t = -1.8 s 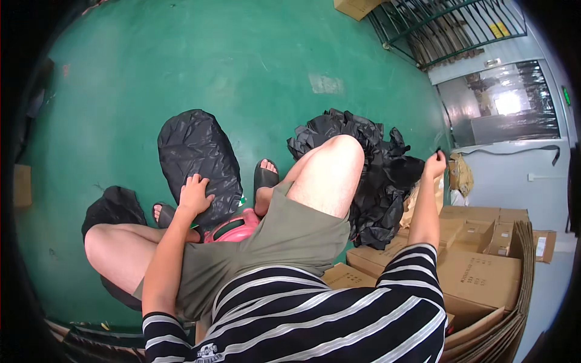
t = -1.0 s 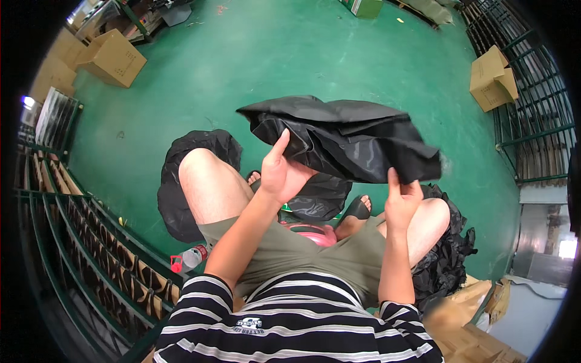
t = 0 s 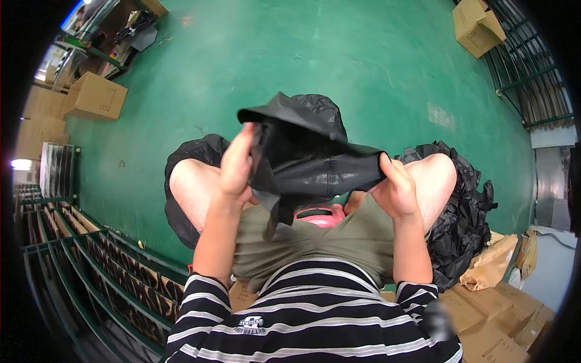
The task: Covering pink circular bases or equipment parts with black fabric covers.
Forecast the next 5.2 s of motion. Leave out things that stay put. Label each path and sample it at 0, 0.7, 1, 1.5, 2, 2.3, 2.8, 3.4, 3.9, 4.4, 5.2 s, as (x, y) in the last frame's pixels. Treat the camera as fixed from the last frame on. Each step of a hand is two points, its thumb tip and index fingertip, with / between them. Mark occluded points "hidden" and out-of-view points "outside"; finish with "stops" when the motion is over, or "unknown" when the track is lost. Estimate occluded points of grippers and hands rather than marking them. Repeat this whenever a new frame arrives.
black fabric cover: (307, 162) (331, 194) (344, 181) (359, 204) (319, 233) (316, 239) (331, 242) (325, 252) (328, 237) (311, 224) (338, 224)
left hand: (252, 123)/(279, 123) (310, 158)/(337, 172) (324, 220)/(290, 147) (317, 173)/(337, 164) (262, 240)/(320, 217) (261, 226)/(293, 239) (301, 237)/(335, 233) (279, 235)/(298, 226) (279, 226)/(284, 215) (243, 209)/(264, 216) (254, 208)/(261, 222)
right hand: (379, 156)/(354, 157) (359, 183)/(346, 165) (378, 186)/(363, 180) (376, 199)/(365, 188) (327, 206)/(338, 214) (354, 227)/(345, 216) (326, 207)/(333, 211) (392, 249)/(380, 243) (393, 221)/(399, 219) (405, 180)/(403, 199) (405, 174)/(413, 172)

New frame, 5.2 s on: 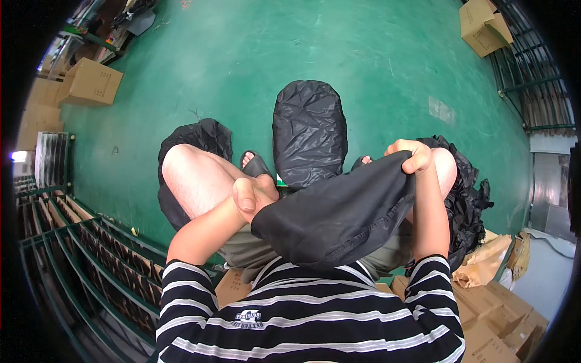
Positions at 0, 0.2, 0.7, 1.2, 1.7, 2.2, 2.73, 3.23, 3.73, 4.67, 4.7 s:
black fabric cover: (336, 216) (340, 213) (315, 242) (310, 135) (306, 125) (305, 131) (309, 136) (309, 137) (309, 133) stops
left hand: (248, 198)/(255, 213) (252, 217)/(267, 222) (256, 224)/(259, 238) (275, 100)/(280, 104) (277, 87)/(281, 89) (257, 105)/(267, 118) (268, 136)/(268, 147) (273, 139)/(274, 150) (298, 133)/(289, 115) (303, 112)/(287, 100) (299, 101)/(283, 91)
right hand: (407, 167)/(414, 165) (413, 180)/(417, 178) (387, 242)/(401, 242) (338, 104)/(332, 106) (334, 84)/(331, 87) (349, 101)/(344, 115) (346, 137)/(347, 144) (345, 139)/(345, 149) (340, 128)/(351, 121) (334, 95)/(345, 85) (335, 90)/(345, 80)

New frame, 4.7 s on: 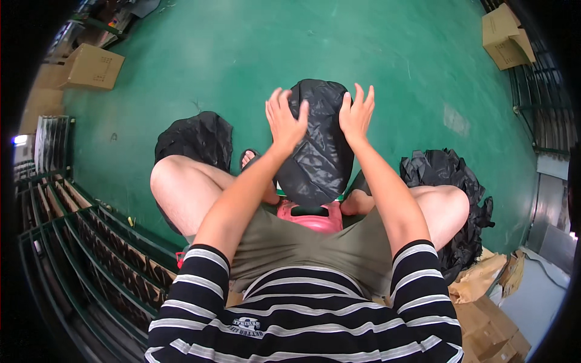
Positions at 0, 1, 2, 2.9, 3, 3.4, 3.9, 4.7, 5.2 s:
black fabric cover: hidden hidden hidden (395, 238) (400, 239) (460, 246) (294, 176) (227, 163) (334, 180)
left hand: (305, 105)/(289, 92) (307, 131)/(309, 115) (299, 200)/(306, 189) (288, 198)/(295, 183) (289, 201)/(297, 184) (303, 210)/(305, 190) (250, 123)/(275, 107) (225, 225)/(270, 186) (292, 277)/(299, 258)
right hand: (346, 94)/(359, 84) (329, 130)/(340, 114) (316, 212)/(317, 195) (403, 237)/(399, 240) (407, 238)/(405, 240) (499, 247)/(501, 247) (277, 270)/(254, 262) (286, 221)/(299, 173) (451, 142)/(433, 119)

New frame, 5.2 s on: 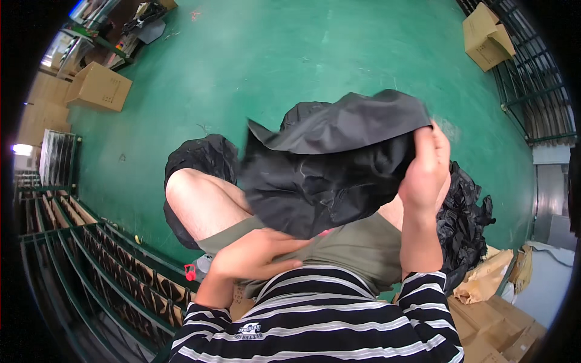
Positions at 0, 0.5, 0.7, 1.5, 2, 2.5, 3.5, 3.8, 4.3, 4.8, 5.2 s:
black fabric cover: (331, 163) (318, 200) (311, 200) (263, 234) (272, 260) (293, 256) (318, 287) (312, 285) (325, 269) (319, 263) (316, 184)
left hand: (300, 264)/(306, 247) (302, 206)/(266, 179) (278, 197)/(283, 175) (195, 214)/(244, 212) (219, 256)/(258, 252) (176, 272)/(186, 267) (303, 204)/(331, 242) (282, 212)/(294, 254) (280, 210)/(277, 241) (245, 234)/(252, 241) (272, 165)/(276, 170)
right hand: (419, 122)/(401, 107) (338, 207)/(324, 190) (326, 200)/(315, 181) (323, 250)/(295, 195) (296, 220)/(278, 177) (369, 222)/(358, 231) (427, 264)/(391, 264) (387, 253)/(376, 258) (416, 242)/(415, 241) (390, 248)/(372, 253) (357, 165)/(351, 173)

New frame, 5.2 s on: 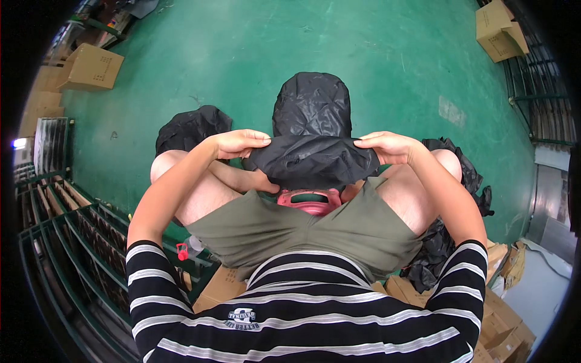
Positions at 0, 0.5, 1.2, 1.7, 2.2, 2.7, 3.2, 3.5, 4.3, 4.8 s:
black fabric cover: (312, 162) (312, 132) (307, 137) (309, 131) stops
left hand: (265, 140)/(269, 146) (277, 85)/(281, 88) (271, 95)/(279, 102) (267, 114)/(266, 121) (271, 126)/(270, 136) (268, 133)/(270, 140) (266, 135)/(269, 145) (270, 140)/(273, 151) (281, 179)/(290, 172) (289, 186)/(288, 178)
right hand: (357, 143)/(351, 151) (348, 87)/(344, 89) (352, 93)/(349, 102) (357, 115)/(353, 120) (349, 145)/(351, 151) (349, 147)/(351, 153) (351, 148)/(353, 154) (349, 147)/(352, 152) (317, 195)/(314, 175) (316, 198)/(315, 186)

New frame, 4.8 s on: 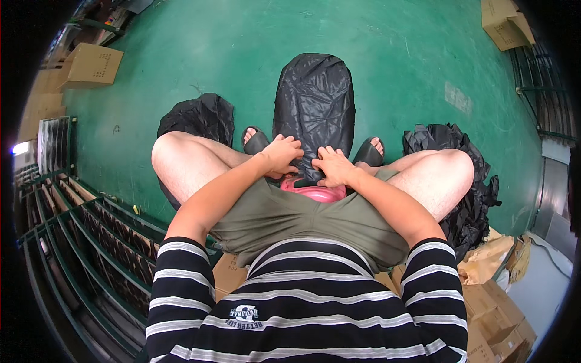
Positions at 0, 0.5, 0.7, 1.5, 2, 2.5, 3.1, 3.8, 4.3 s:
left hand: (292, 171)/(291, 163) (320, 133)/(318, 108) (319, 133)/(316, 108) (292, 75)/(285, 70) (317, 141)/(317, 118) (317, 170)/(321, 141) (306, 174)/(320, 141) (303, 177)/(314, 150) (302, 176)/(313, 149)
right hand: (320, 183)/(319, 170) (320, 185)/(318, 171) (315, 140)/(318, 139) (341, 76)/(347, 76) (331, 117)/(346, 101) (323, 147)/(343, 128) (319, 166)/(337, 144) (491, 177)/(487, 175) (398, 231)/(394, 247)

